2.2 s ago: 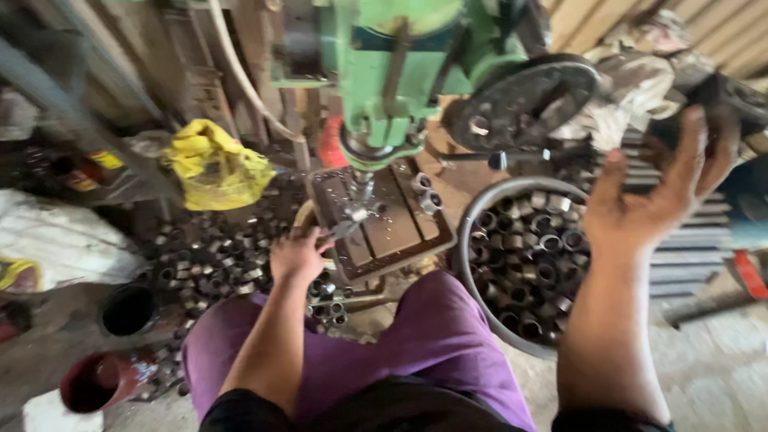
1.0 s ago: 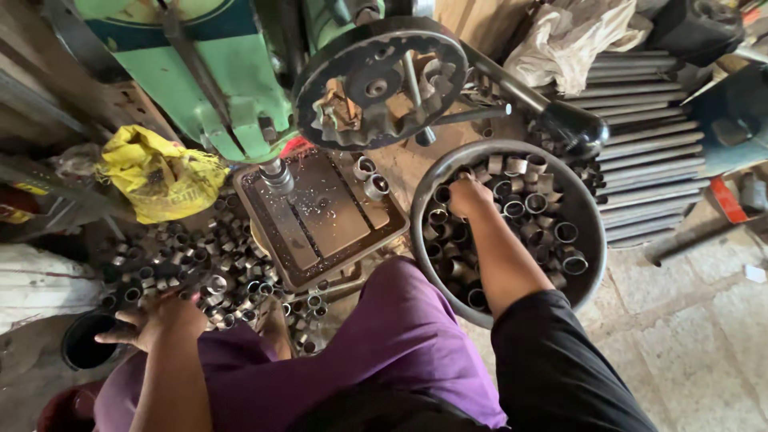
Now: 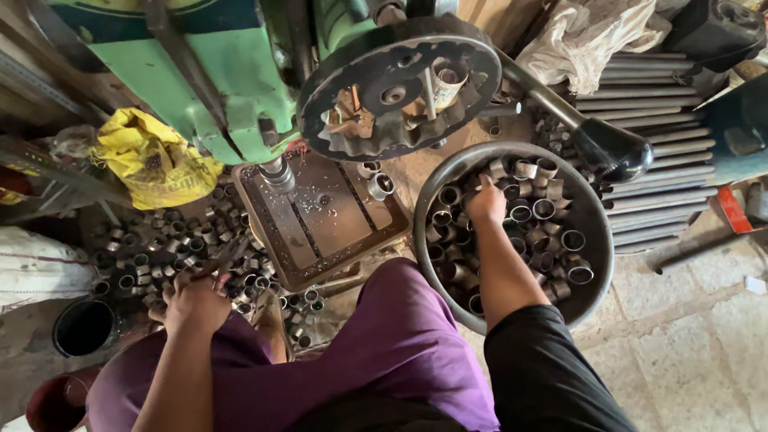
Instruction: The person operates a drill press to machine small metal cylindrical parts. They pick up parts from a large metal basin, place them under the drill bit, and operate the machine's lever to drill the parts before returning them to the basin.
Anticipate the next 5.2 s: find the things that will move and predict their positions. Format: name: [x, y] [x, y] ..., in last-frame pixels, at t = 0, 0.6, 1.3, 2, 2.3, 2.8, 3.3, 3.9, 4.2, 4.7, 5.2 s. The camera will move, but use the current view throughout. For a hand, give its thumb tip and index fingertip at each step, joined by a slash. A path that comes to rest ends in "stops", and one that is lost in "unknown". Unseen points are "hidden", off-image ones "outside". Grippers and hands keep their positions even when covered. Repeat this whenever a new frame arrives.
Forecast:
metal pliers: [223, 260] [322, 271] [318, 288] [283, 250] [278, 240] stops
short metal sleeve: hidden [399, 240] [356, 270] [300, 231] [293, 219] stops
black drill press handwheel: [396, 91] [396, 91] [396, 91] [396, 91] [438, 104] [453, 92] [450, 89] [452, 90] [450, 86] [463, 89] [463, 87]
feed lever with black knob: [574, 120] [574, 120] [574, 120] [574, 120] [557, 128] [484, 150] [484, 148] [469, 142] [467, 141] outside outside
left hand: [224, 282]/[217, 274] [296, 290]/[298, 285] [292, 311]/[291, 299] [254, 274]/[254, 254] [268, 256]/[255, 250] stops
right hand: [473, 191]/[480, 173] [414, 224]/[397, 224] [365, 250]/[357, 257] [421, 239]/[422, 215] [576, 131]/[581, 97] [463, 168]/[461, 166] [459, 164]/[458, 174] [447, 156]/[450, 169] [445, 154]/[449, 168] [444, 156]/[452, 176] [443, 153]/[449, 169]

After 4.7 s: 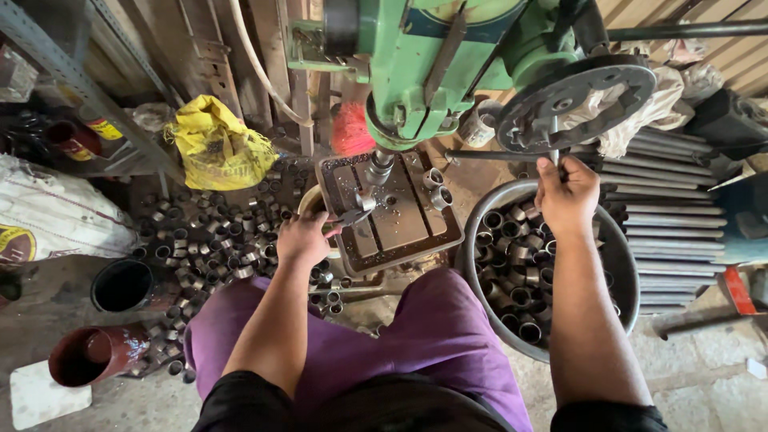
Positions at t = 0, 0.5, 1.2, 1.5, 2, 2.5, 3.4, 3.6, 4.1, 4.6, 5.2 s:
feed lever with black knob: [696, 30] [694, 36] [688, 46] [688, 66] [682, 29] outside [629, 4] [630, 7] [604, 158] [681, 139] [681, 139]
left hand: [338, 229]/[327, 220] [339, 230]/[326, 222] [340, 230]/[324, 223] [336, 231]/[326, 226] [335, 231]/[324, 219] [338, 227]/[327, 217] [339, 230]/[325, 222] [337, 230]/[324, 220] [341, 234]/[325, 226] [322, 236]/[320, 213] [266, 259]/[248, 238]
right hand: [539, 159]/[541, 178] [538, 157]/[538, 173] [554, 150]/[535, 167] [549, 150]/[525, 165] [599, 53]/[587, 53] [552, 173]/[544, 131] [561, 157]/[562, 158] [560, 160]/[559, 157] [610, 161]/[626, 142] [681, 213]/[752, 175] [531, 243]/[528, 225]

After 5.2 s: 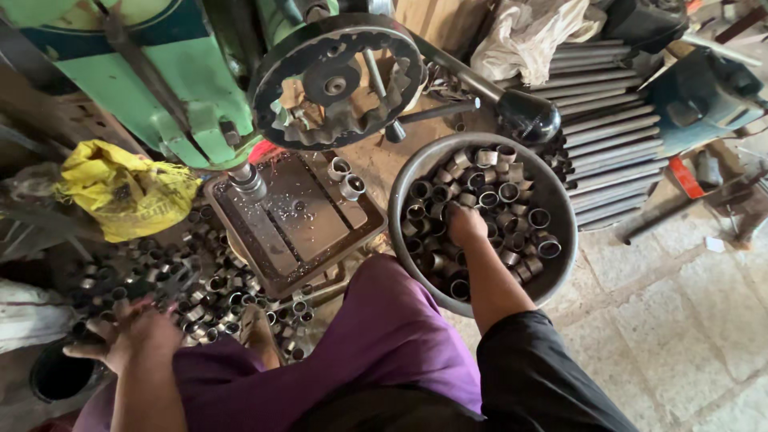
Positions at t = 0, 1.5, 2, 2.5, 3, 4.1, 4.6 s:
metal pliers: hidden [293, 278] [258, 246] [260, 246] [260, 245] stops
short metal sleeve: hidden [314, 251] [269, 227] stops
black drill press handwheel: [337, 85] [337, 85] [343, 98] [401, 83] [400, 88] [397, 85] [380, 82]
feed lever with black knob: [492, 94] [492, 94] [487, 99] [439, 133] [463, 116] [432, 127] [422, 127]
left hand: [176, 315]/[152, 298] [273, 294]/[273, 280] [246, 266]/[238, 252] [251, 262]/[237, 252] [252, 259]/[238, 254] [254, 259]/[238, 246] [250, 258]/[235, 248]
right hand: [452, 217]/[447, 199] [326, 237]/[332, 223] [450, 138]/[458, 96] [412, 153]/[411, 118] [442, 142]/[436, 126] [409, 142]/[410, 154] [401, 137]/[406, 149]

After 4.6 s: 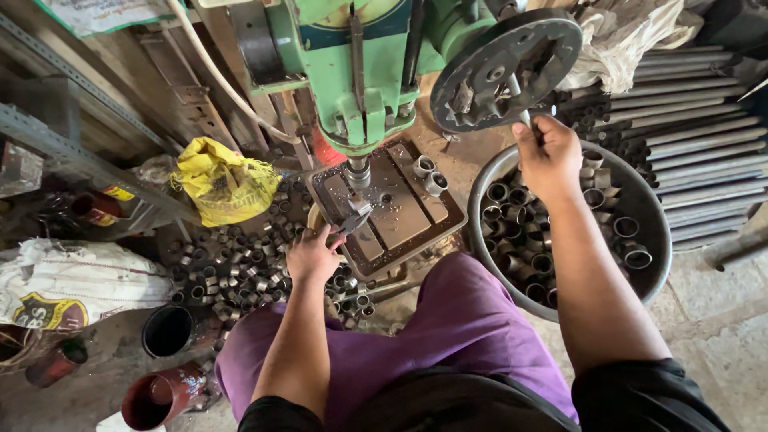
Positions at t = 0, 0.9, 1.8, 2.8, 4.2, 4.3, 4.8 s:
metal pliers: [349, 224] [350, 227] [347, 228] [347, 238] [347, 224] [347, 221] [327, 227]
short metal sleeve: [361, 208] [361, 210] [356, 211] [359, 221] [357, 205] [356, 201] [337, 206]
black drill press handwheel: [502, 72] [521, 74] [537, 73] [516, 92] [516, 76] stops
feed lever with black knob: [526, 120] outside [645, 2] outside [614, 128] [628, 95] [628, 95]
left hand: [342, 240]/[330, 230] [342, 242]/[329, 230] [339, 244]/[327, 236] [340, 257]/[325, 244] [337, 241]/[323, 223] [330, 250]/[322, 223] [309, 262]/[304, 246]
right hand: [517, 126]/[520, 138] [510, 126]/[516, 140] [517, 125]/[505, 143] [507, 160]/[491, 121] [602, 143]/[717, 101] [609, 156]/[733, 114] [661, 213]/[664, 206]

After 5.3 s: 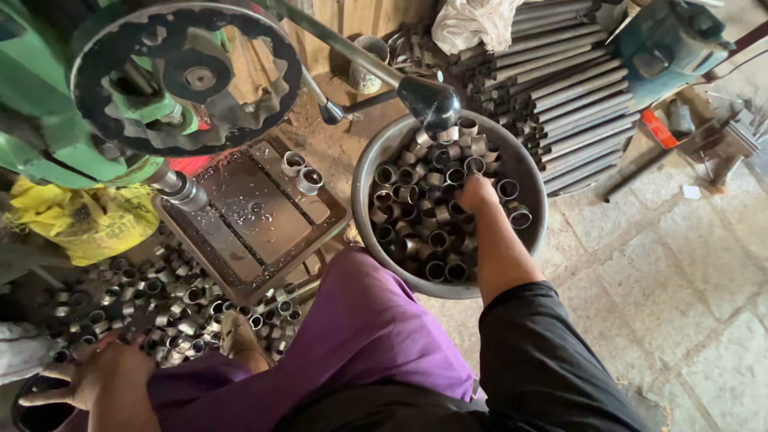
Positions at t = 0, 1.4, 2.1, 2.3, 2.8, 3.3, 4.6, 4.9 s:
metal pliers: hidden [278, 272] [271, 285] [249, 277] [219, 251] stops
short metal sleeve: hidden [343, 229] [286, 256] [263, 254] [228, 228] stops
black drill press handwheel: [192, 78] [192, 78] [192, 78] [192, 78] [262, 76] [306, 61] [316, 56] [318, 56]
feed lever with black knob: [390, 77] [390, 77] [390, 77] [390, 77] [381, 64] [365, 103] [359, 109] [359, 110]
left hand: [145, 340]/[108, 343] [254, 309]/[264, 294] [253, 328]/[263, 321] [226, 310]/[219, 287] [209, 271]/[196, 267] [206, 272]/[195, 266] [210, 263]/[194, 264] [210, 264]/[194, 265]
right hand: [451, 190]/[463, 184] [354, 235]/[340, 206] [310, 261]/[277, 234] [320, 236]/[308, 199] [347, 82]/[371, 68] [351, 125]/[350, 129] [341, 126]/[342, 121] [340, 127]/[341, 125]

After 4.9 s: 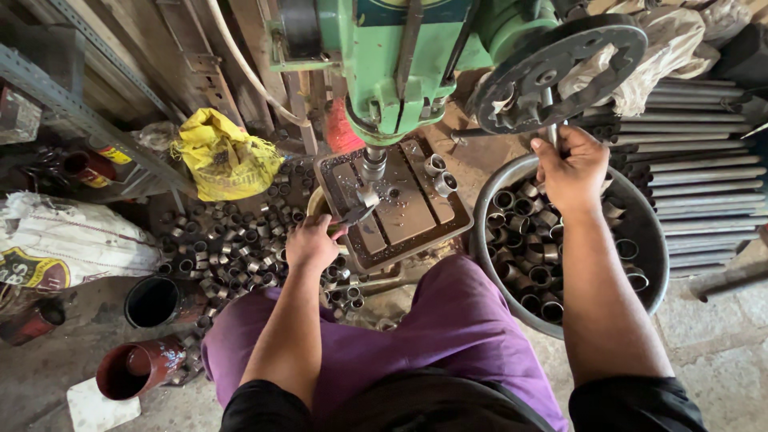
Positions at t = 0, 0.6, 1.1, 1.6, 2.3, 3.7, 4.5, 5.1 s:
black drill press handwheel: [554, 76] [559, 77] [557, 76] [557, 75] [568, 81] [558, 77] [534, 62] [534, 62]
feed lever with black knob: [553, 132] [554, 134] outside outside outside outside [604, 114] [604, 114]
left hand: [344, 228]/[329, 225] [345, 228]/[328, 228] [345, 227]/[328, 226] [344, 228]/[328, 226] [346, 228]/[331, 225] [340, 234]/[332, 231] [333, 234]/[323, 223] [287, 268]/[265, 244]
right hand: [536, 142]/[538, 141] [537, 144]/[540, 142] [540, 135]/[538, 141] [552, 125]/[539, 143] [576, 4]/[550, 3] [528, 145]/[528, 137] [701, 176]/outside [573, 184]/[577, 169]

